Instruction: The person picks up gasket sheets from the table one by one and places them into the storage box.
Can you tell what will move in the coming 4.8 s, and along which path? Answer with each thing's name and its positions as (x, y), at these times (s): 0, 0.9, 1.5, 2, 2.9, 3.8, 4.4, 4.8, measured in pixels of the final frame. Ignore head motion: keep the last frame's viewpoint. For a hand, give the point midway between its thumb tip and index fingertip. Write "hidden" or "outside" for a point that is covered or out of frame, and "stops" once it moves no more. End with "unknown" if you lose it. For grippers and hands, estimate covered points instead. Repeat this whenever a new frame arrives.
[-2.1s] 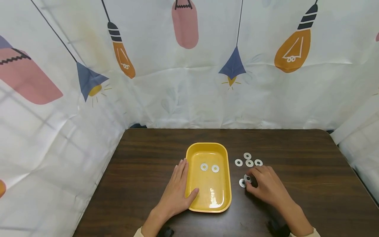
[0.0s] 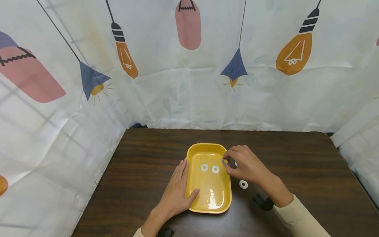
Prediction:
silver ring gasket: (225, 161) (213, 156) (210, 155) (210, 163) stops
right hand: (220, 164) (208, 158) (204, 156) (211, 157) (225, 166) (233, 179) (236, 184) (237, 186)

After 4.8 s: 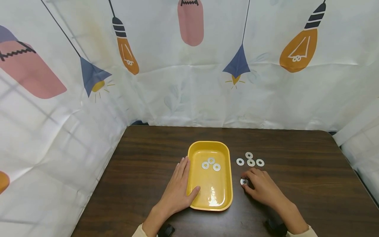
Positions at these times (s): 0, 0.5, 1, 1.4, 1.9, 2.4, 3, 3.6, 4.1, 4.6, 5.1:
silver ring gasket: (244, 182) (244, 182) (244, 182) (244, 183) (243, 182) (242, 181) (243, 178) (242, 174) (241, 168) (236, 164) (233, 159)
right hand: (238, 184) (240, 185) (240, 185) (242, 187) (241, 187) (239, 185) (240, 181) (238, 178) (237, 171) (233, 167) (228, 163)

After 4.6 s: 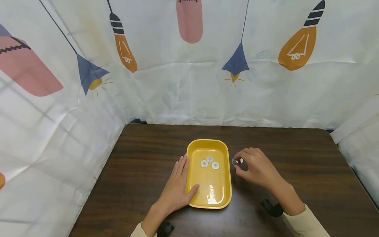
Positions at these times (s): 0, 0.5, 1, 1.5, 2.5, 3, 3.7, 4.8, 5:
silver ring gasket: (235, 162) (232, 158) (230, 152) (225, 150) (217, 149) (216, 154) stops
right hand: (232, 165) (227, 161) (225, 155) (220, 153) (212, 151) (217, 149) (235, 154) (243, 163) (244, 164)

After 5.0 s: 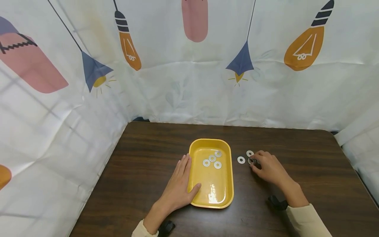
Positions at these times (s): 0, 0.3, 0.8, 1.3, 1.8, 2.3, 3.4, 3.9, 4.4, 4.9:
right hand: (246, 165) (247, 165) (247, 165) (247, 165) (248, 166) (248, 166) (247, 168) (248, 169) (248, 170) (252, 172)

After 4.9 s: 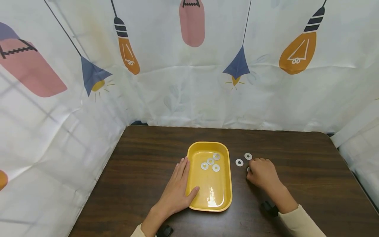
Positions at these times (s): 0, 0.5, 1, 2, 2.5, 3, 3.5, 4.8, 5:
silver ring gasket: (249, 169) (249, 170) (247, 168) (245, 165) (241, 163) (235, 158) (229, 156) (220, 170) (220, 170)
right hand: (250, 174) (247, 174) (243, 171) (240, 168) (236, 166) (231, 161) (224, 158) (219, 155) (222, 155)

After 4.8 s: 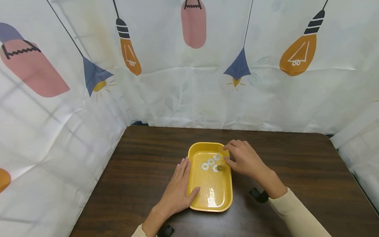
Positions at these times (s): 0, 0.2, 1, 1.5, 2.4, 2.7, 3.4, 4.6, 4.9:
right hand: (219, 156) (223, 156) (237, 163) (237, 165) (236, 166) (236, 166) stops

